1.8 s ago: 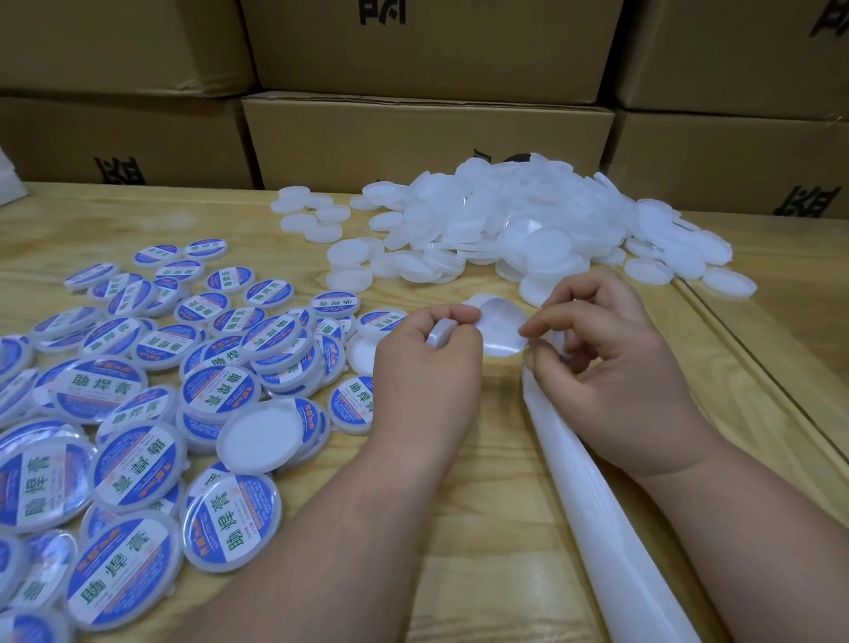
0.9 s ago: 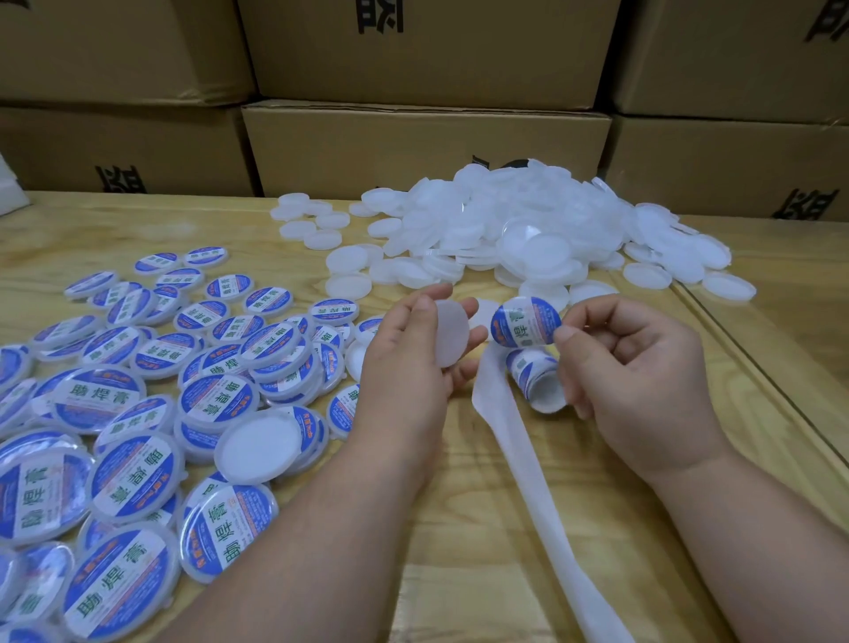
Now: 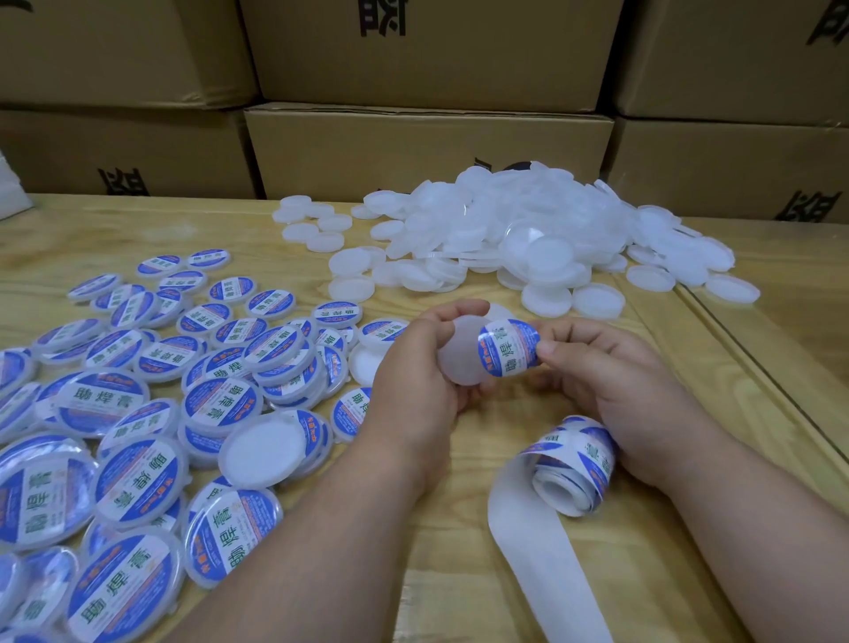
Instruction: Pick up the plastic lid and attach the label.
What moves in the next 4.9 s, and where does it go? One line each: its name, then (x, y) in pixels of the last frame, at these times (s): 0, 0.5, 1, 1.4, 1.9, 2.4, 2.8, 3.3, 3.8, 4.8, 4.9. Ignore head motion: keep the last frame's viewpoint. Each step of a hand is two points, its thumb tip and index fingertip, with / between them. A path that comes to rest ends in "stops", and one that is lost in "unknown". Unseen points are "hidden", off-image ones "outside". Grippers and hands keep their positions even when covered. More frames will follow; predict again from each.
round translucent plastic lid: (464, 351) (486, 353) (488, 354) (483, 349) (456, 332) (427, 318) (338, 321) (342, 331) stops
roll of labels with backing strip: (573, 465) (573, 465) (573, 465) (573, 465) (573, 465) (573, 465) (573, 465) (573, 465) (582, 452) (589, 381) (598, 387)
round blue label: (509, 347) (488, 358) (488, 358) (485, 352) (453, 329) (427, 317) (338, 321) (342, 330) stops
left hand: (453, 323)/(491, 313) (472, 355)/(512, 321) (471, 358)/(515, 319) (472, 355)/(497, 313) (486, 310)/(466, 296) (410, 300)/(402, 273) (393, 325)/(286, 272) (493, 375)/(524, 318) (499, 385)/(509, 313) (500, 313)/(474, 291) (486, 305)/(478, 299)
right hand: (527, 349)/(529, 356) (515, 357)/(515, 373) (518, 354)/(515, 370) (524, 354)/(509, 356) (537, 346)/(530, 327) (537, 346)/(528, 332) (544, 346)/(527, 338) (527, 336)/(551, 360) (577, 443)/(542, 407) (602, 366)/(592, 368) (608, 371)/(601, 373)

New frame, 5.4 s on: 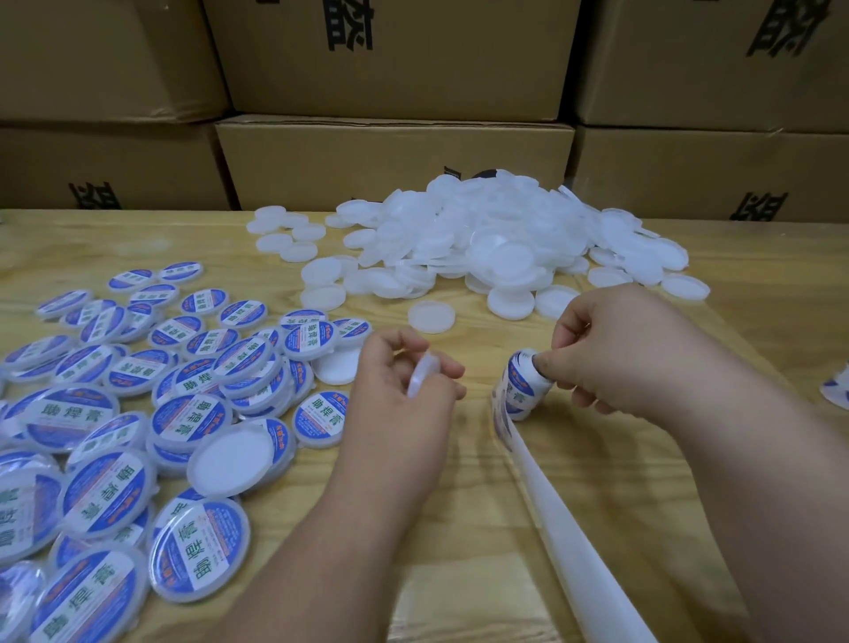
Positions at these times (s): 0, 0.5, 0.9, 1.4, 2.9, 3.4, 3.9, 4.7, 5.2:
round translucent plastic lid: (423, 374) (406, 364) (440, 395) (450, 395) (407, 395) (407, 396) (407, 395) (421, 365) (429, 364)
roll of labels with backing strip: (527, 381) (503, 383) (507, 375) (514, 367) (511, 388) stops
left hand: (442, 369)/(434, 350) (439, 361)/(440, 334) (490, 404)/(498, 382) (506, 398)/(504, 364) (416, 354)/(433, 336) (425, 354)/(439, 339) (428, 354)/(442, 340) (407, 325)/(439, 321) (425, 351)/(444, 322)
right hand: (546, 364)/(558, 361) (461, 444)/(527, 469) (496, 440)/(516, 453) (505, 438)/(503, 425) (458, 371)/(445, 365) (452, 371)/(436, 358) (454, 371)/(443, 367) (451, 345)/(469, 304) (464, 344)/(480, 317)

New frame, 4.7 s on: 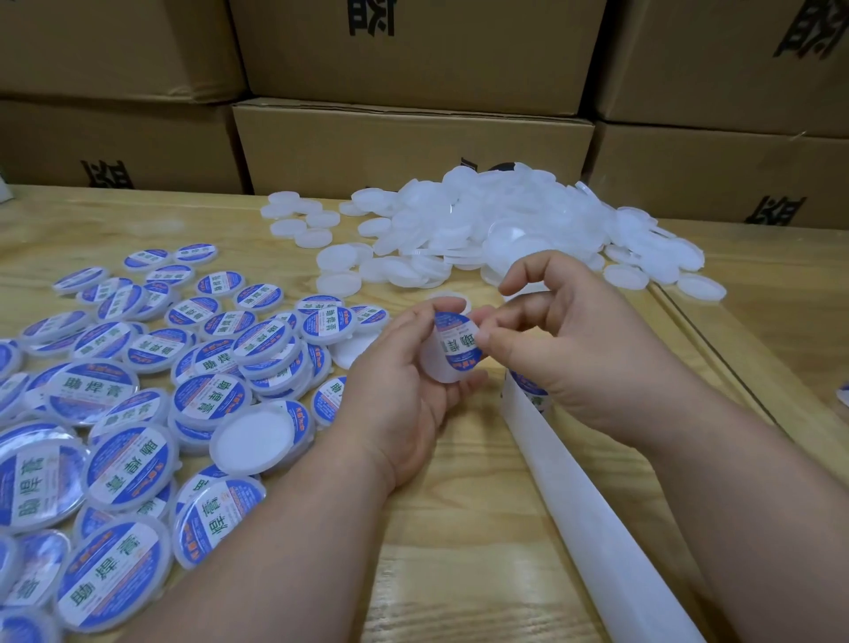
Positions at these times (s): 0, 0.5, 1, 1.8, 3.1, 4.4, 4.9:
round translucent plastic lid: (444, 353) (453, 351) (456, 352) (428, 333) (341, 361) stops
round translucent plastic lid: (448, 300) (448, 300) (448, 300) (448, 300) hidden (459, 402) (497, 406)
round blue label: (459, 341) (459, 350) (457, 351) (426, 332) (341, 361) stops
left hand: (430, 313)/(463, 310) (449, 338)/(468, 311) (451, 341)/(469, 310) (469, 321)/(432, 295) (447, 336)/(473, 297) (500, 373)/(492, 388) (519, 398)/(534, 355)
right hand: (479, 333)/(498, 292) (488, 333)/(505, 307) (486, 334)/(501, 309) (570, 296)/(541, 293) (580, 337)/(560, 329) (606, 423)/(581, 421) (549, 389)/(518, 399)

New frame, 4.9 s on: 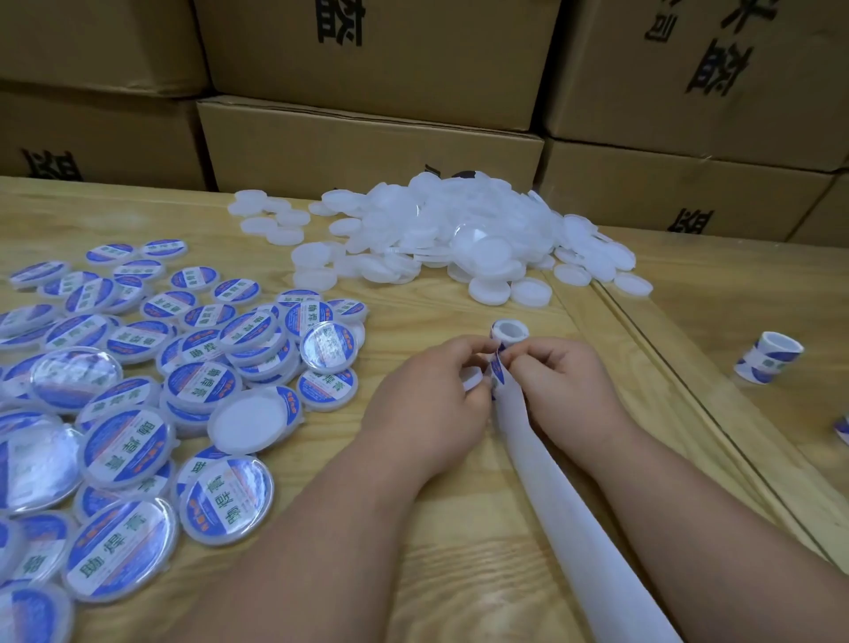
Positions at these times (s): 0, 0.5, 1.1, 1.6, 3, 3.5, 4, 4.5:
round translucent plastic lid: (471, 378) (466, 377) (466, 381) (423, 354) (429, 342) (440, 350) (451, 352) (455, 352)
round blue label: hidden hidden hidden (474, 358) (477, 335) (460, 348) (451, 354) (456, 355)
left hand: (488, 375)/(499, 338) (495, 377)/(492, 372) (516, 373)/(500, 374) (462, 344)/(471, 330) (413, 303)/(444, 299) (437, 350)/(465, 316) (439, 356)/(468, 319) (439, 360)/(468, 318)
right hand: (512, 365)/(487, 375) (506, 367)/(510, 388) (505, 376)/(504, 388) (531, 377)/(531, 392) (496, 348)/(519, 320) (479, 354)/(486, 346) (470, 355)/(472, 357) (477, 358)/(479, 358)

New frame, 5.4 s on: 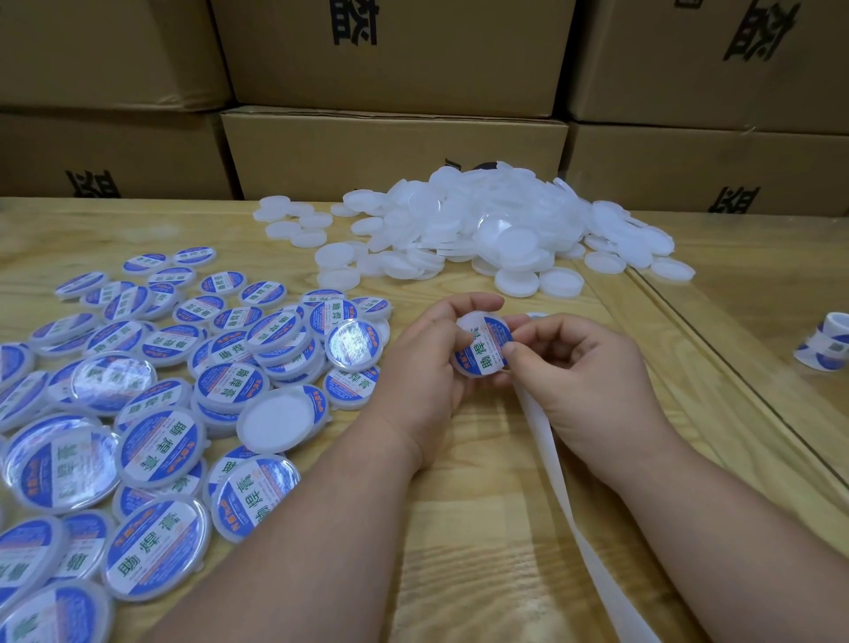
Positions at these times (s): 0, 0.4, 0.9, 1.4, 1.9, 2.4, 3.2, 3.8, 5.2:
round translucent plastic lid: (480, 343) (483, 344) (483, 342) (477, 339) (480, 348) (481, 352) (333, 314) hidden hidden
round blue label: (482, 345) (484, 345) (484, 343) (477, 338) (480, 347) (481, 352) (333, 312) hidden hidden
left hand: (471, 339)/(497, 308) (474, 339)/(502, 309) (479, 329)/(503, 310) (466, 362)/(494, 305) (457, 297)/(500, 309) (446, 290)/(503, 321) (367, 307)/(229, 243) (276, 298)/(175, 226) (470, 282)/(437, 213)
right hand: (504, 351)/(507, 350) (500, 346)/(505, 349) (489, 332)/(517, 312) (472, 356)/(500, 315) (462, 355)/(497, 290) (467, 330)/(493, 339) (569, 296)/(569, 335) stops

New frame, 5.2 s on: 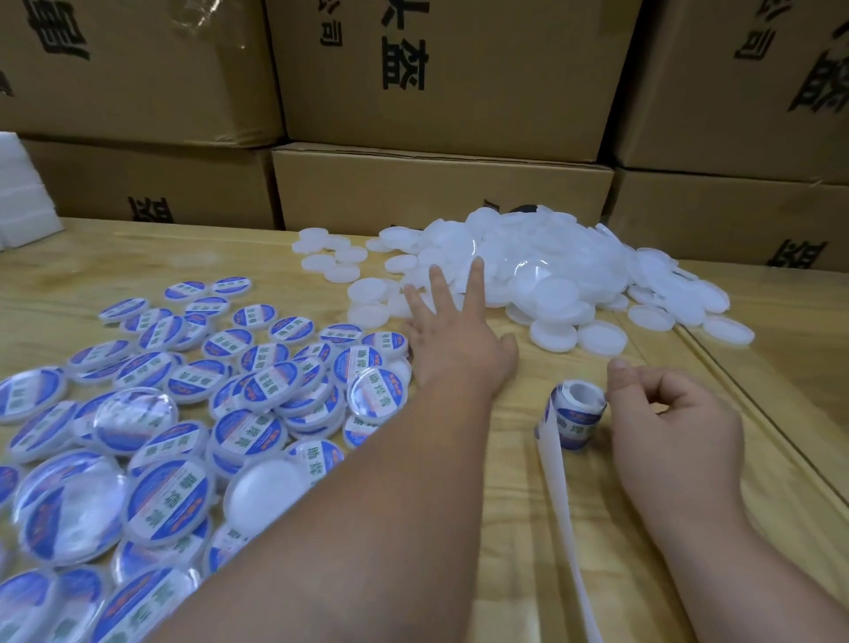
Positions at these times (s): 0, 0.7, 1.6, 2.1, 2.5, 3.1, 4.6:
roll of labels with backing strip: (576, 414) (576, 414) (576, 414) (576, 414) (583, 411) (588, 408) (615, 412)
handful of translucent plastic lids: hidden hidden (509, 425) (500, 400) (509, 393) (522, 434) (525, 411)
left hand: (504, 333)/(474, 260) (493, 321)/(492, 295) (549, 444)/(524, 392) (532, 428)/(521, 359) (569, 400)/(523, 352) (522, 371)/(497, 341) (539, 426)/(530, 371)
right hand: (618, 363)/(612, 405) (618, 362)/(623, 411) (628, 394)/(634, 463) (604, 402)/(612, 474) (580, 403)/(582, 469) (554, 430)/(564, 446) (586, 450)/(598, 474)

